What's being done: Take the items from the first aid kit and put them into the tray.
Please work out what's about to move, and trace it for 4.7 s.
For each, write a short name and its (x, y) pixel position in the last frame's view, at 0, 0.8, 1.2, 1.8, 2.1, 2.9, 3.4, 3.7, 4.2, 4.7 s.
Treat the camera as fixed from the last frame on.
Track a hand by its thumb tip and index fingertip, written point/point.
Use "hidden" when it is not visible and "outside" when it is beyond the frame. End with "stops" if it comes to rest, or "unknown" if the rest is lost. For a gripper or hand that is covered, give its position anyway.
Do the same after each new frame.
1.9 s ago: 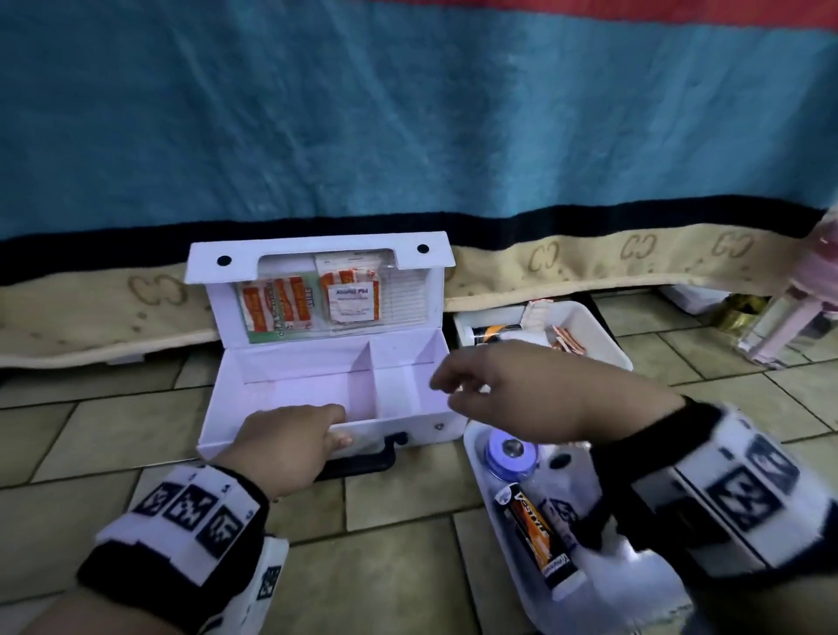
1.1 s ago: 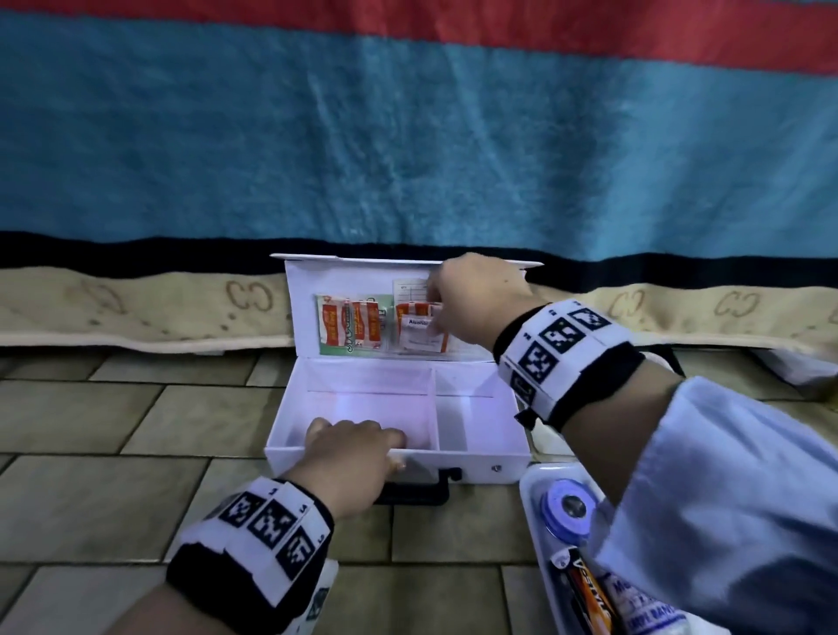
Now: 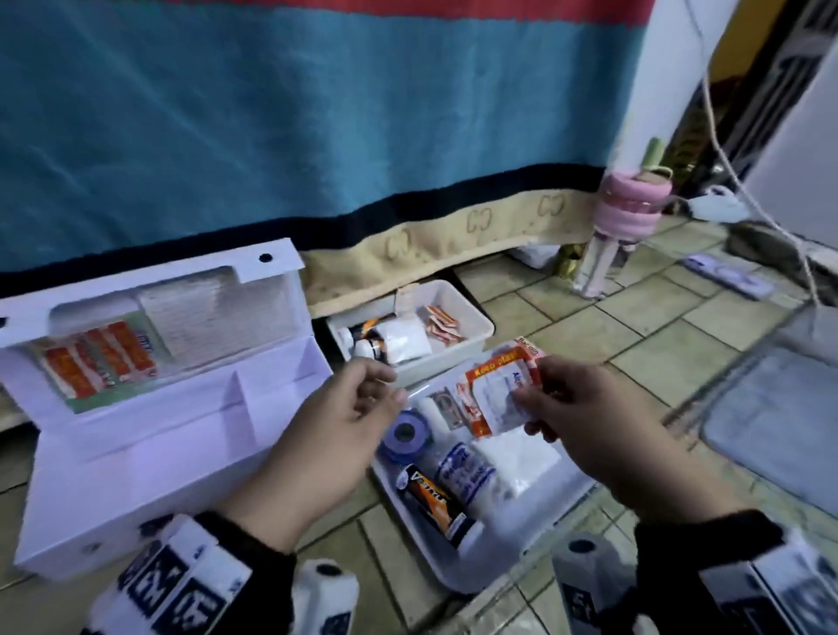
white alcohol pad sachet: (501, 397) (566, 387) (562, 454) (595, 422) (559, 413) (548, 409) stops
bunch of orange plasters: (495, 380) (542, 372) (483, 368) (484, 382) (487, 387) (498, 382) (507, 376) (497, 378) (514, 386) (500, 372)
left hand: (404, 386)/(405, 381) (527, 404)/(526, 390) (468, 390)/(469, 383) (464, 397)/(470, 390) (466, 401)/(473, 398) (477, 397)/(486, 396) (487, 397)/(497, 397) (476, 403)/(492, 400) (494, 404)/(502, 403) (476, 395)/(492, 412)
right hand: (513, 391)/(508, 401) (562, 399)/(560, 365) (558, 457)/(581, 474) (592, 436)/(592, 440) (569, 423)/(572, 428) (546, 394)/(551, 404) (523, 426)/(530, 424) (591, 452)/(588, 463) (555, 423)/(564, 439) (588, 434)/(586, 451)

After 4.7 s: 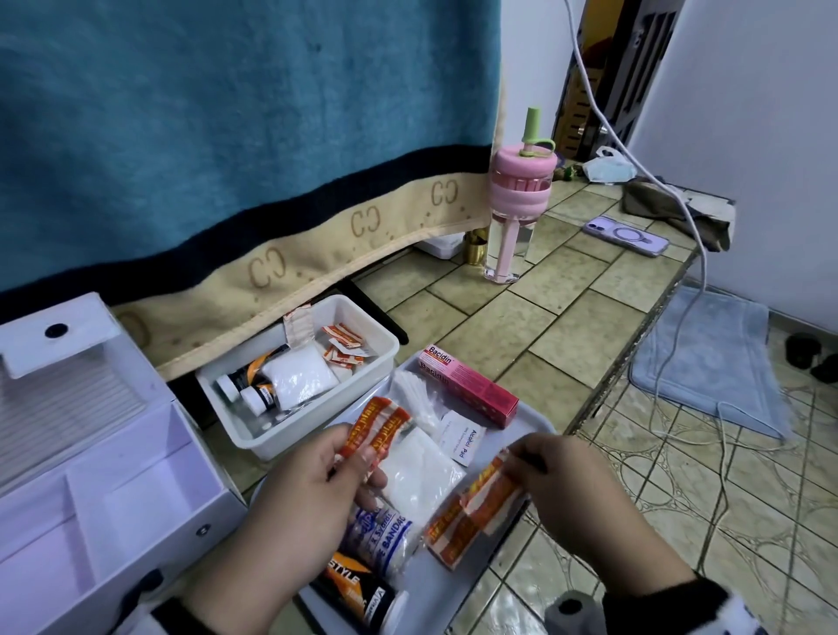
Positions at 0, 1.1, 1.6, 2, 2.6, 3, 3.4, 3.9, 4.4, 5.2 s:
bunch of orange plasters: (375, 429) (462, 516) hidden hidden hidden hidden hidden (456, 527) stops
orange plaster strip: hidden hidden outside outside outside outside outside (464, 361) (462, 507) hidden
orange plaster strip: hidden hidden outside outside outside outside outside (278, 419) (384, 460) (472, 471)
left hand: (369, 444)/(388, 464) (383, 472)/(395, 473) (51, 558)/(51, 532) outside outside outside outside (263, 377)/(246, 376) (389, 420)/(394, 427) (410, 444)/(399, 448)
right hand: (504, 451)/(503, 474) (482, 484)/(500, 489) (61, 572)/(140, 513) outside outside outside outside (477, 336)/(477, 332) (490, 493)/(491, 509) (490, 464)/(492, 476)

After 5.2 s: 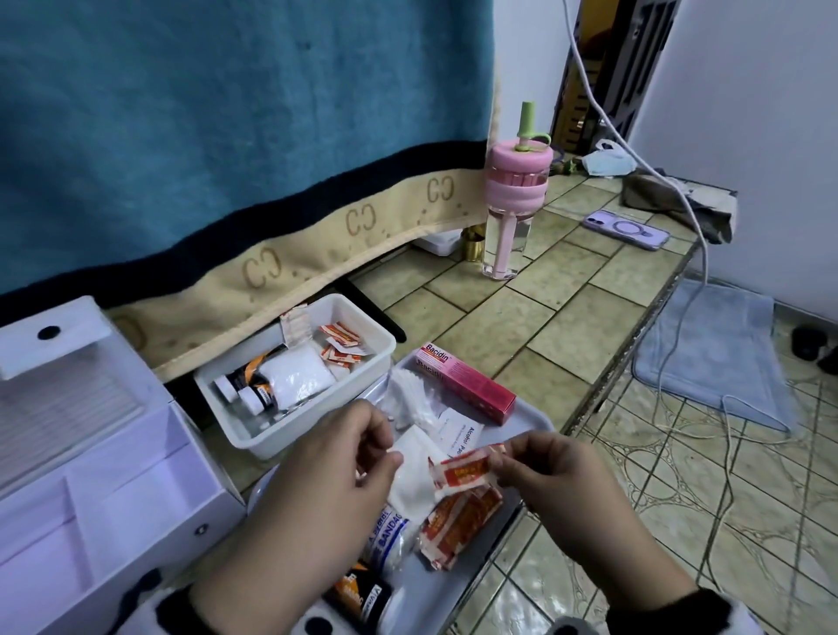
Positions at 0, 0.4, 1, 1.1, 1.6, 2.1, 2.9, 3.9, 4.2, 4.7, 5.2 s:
orange plaster strip: (469, 469) (459, 506) hidden hidden hidden hidden hidden hidden hidden hidden hidden
green first aid guide: outside outside outside outside outside outside (274, 340) (333, 361) (387, 348) (524, 383) (456, 438)
white printed paper sheet: (59, 419) (59, 419) (59, 419) (59, 419) (59, 419) outside (562, 331) (491, 407) (469, 459) stops
left hand: (404, 442)/(392, 447) (364, 444)/(358, 450) outside outside outside outside (256, 373)/(262, 338) (295, 385)/(310, 372) (345, 378)/(357, 362) (309, 386)/(319, 371) (237, 488)/(218, 464)
right hand: (485, 461)/(488, 473) (454, 500)/(478, 488) outside/(23, 467) outside/(32, 439) outside outside (591, 327)/(586, 315) (509, 389)/(518, 380) (490, 348)/(487, 364) (548, 365)/(543, 361) (459, 377)/(476, 354)

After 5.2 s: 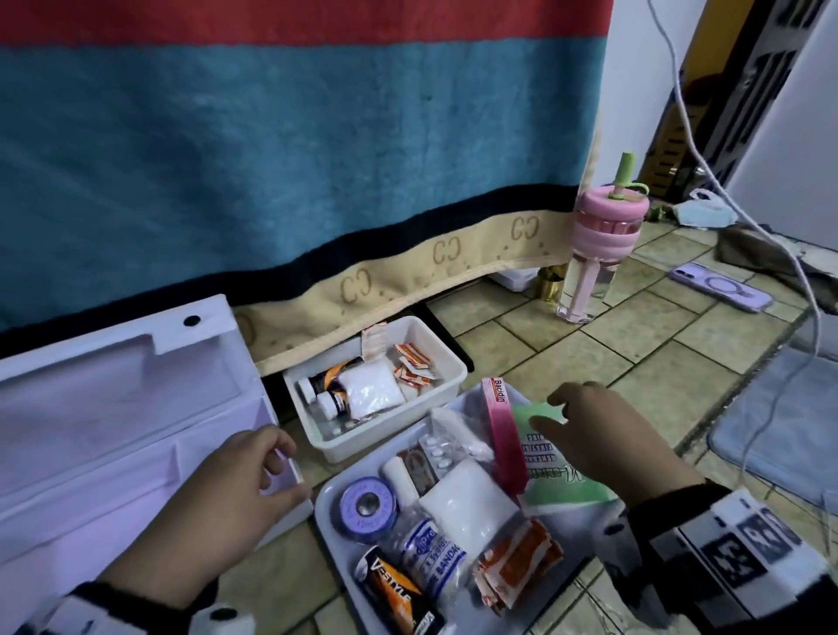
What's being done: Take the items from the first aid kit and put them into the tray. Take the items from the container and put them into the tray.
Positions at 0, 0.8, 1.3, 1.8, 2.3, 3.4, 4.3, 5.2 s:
white gauze packet: (371, 388) (366, 401) (441, 472) (457, 492) (452, 504) stops
blister pack of white pills: (351, 423) (351, 423) (351, 423) (351, 423) (351, 423) (391, 356) (412, 432) (402, 439)
black and orange tube: (334, 402) (334, 402) (334, 402) (334, 402) (334, 402) (334, 402) (334, 402) (357, 397)
left hand: (313, 485)/(301, 460) (313, 482)/(280, 489) stops
right hand: (529, 417)/(548, 397) (382, 392)/(369, 369) (494, 483)/(485, 493) (516, 534)/(493, 517) (451, 445)/(436, 435) (428, 344)/(421, 329) (401, 391)/(409, 394) (391, 396)/(363, 384)

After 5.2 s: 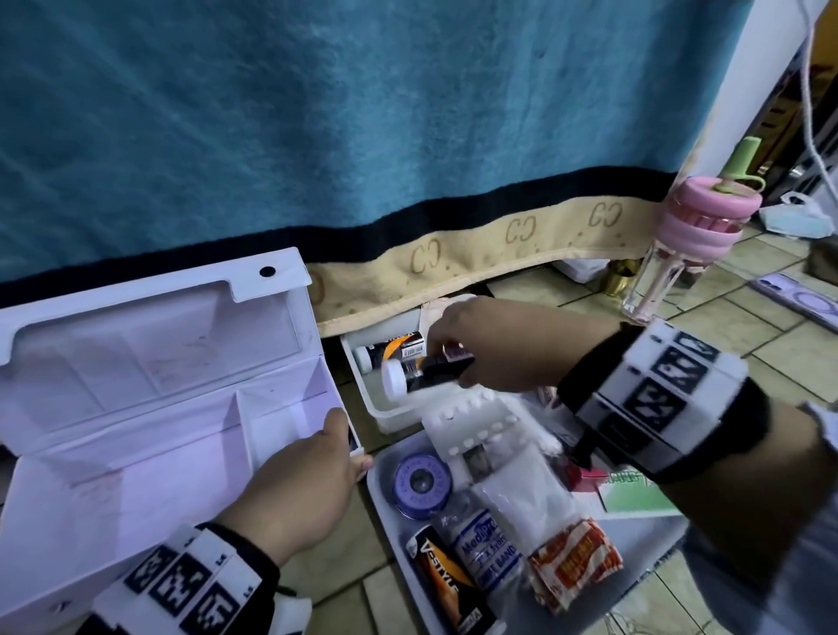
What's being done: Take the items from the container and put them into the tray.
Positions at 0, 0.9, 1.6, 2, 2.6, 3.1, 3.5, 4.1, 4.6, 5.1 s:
black and orange tube: (429, 372) (437, 495) stops
black and orange tube: (390, 351) (390, 351) (393, 362) (408, 463) (417, 466) (418, 459) stops
small white bandage roll: (455, 360) (455, 360) (455, 360) (455, 360) (455, 360) (455, 360) (448, 352) (499, 391) (548, 429) (543, 419)
right hand: (460, 375)/(430, 359) (432, 339)/(416, 331) (408, 373)/(401, 349) (420, 463)/(398, 432) (420, 441)/(396, 439) (450, 377)/(429, 379) (468, 353)/(443, 361) (496, 338)/(493, 334) (534, 421)/(533, 421) (459, 357)/(443, 346)

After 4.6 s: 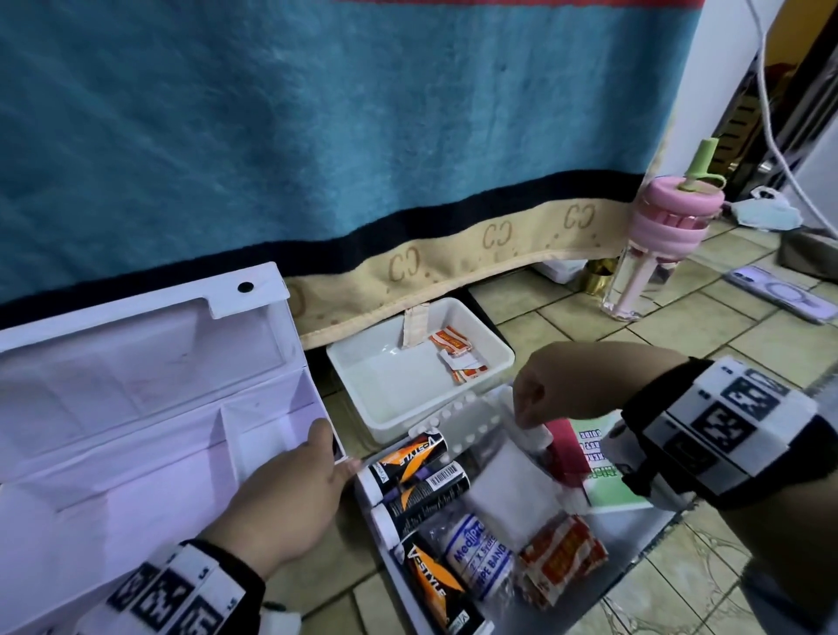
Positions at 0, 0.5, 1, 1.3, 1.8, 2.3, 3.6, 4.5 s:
orange plaster with pale back: (416, 325) (416, 325) (416, 325) (416, 325) (428, 310) (481, 326) (557, 538) (557, 538)
orange plaster strip: (450, 342) (450, 342) (450, 342) (450, 342) (450, 342) (450, 342) (450, 342) (433, 326)
right hand: (515, 421)/(515, 421) (442, 362)/(426, 352) (411, 377)/(410, 336) (414, 371)/(406, 331) (416, 365)/(421, 331) (496, 353)/(479, 335) (515, 371)/(517, 376) (458, 339)/(463, 343)

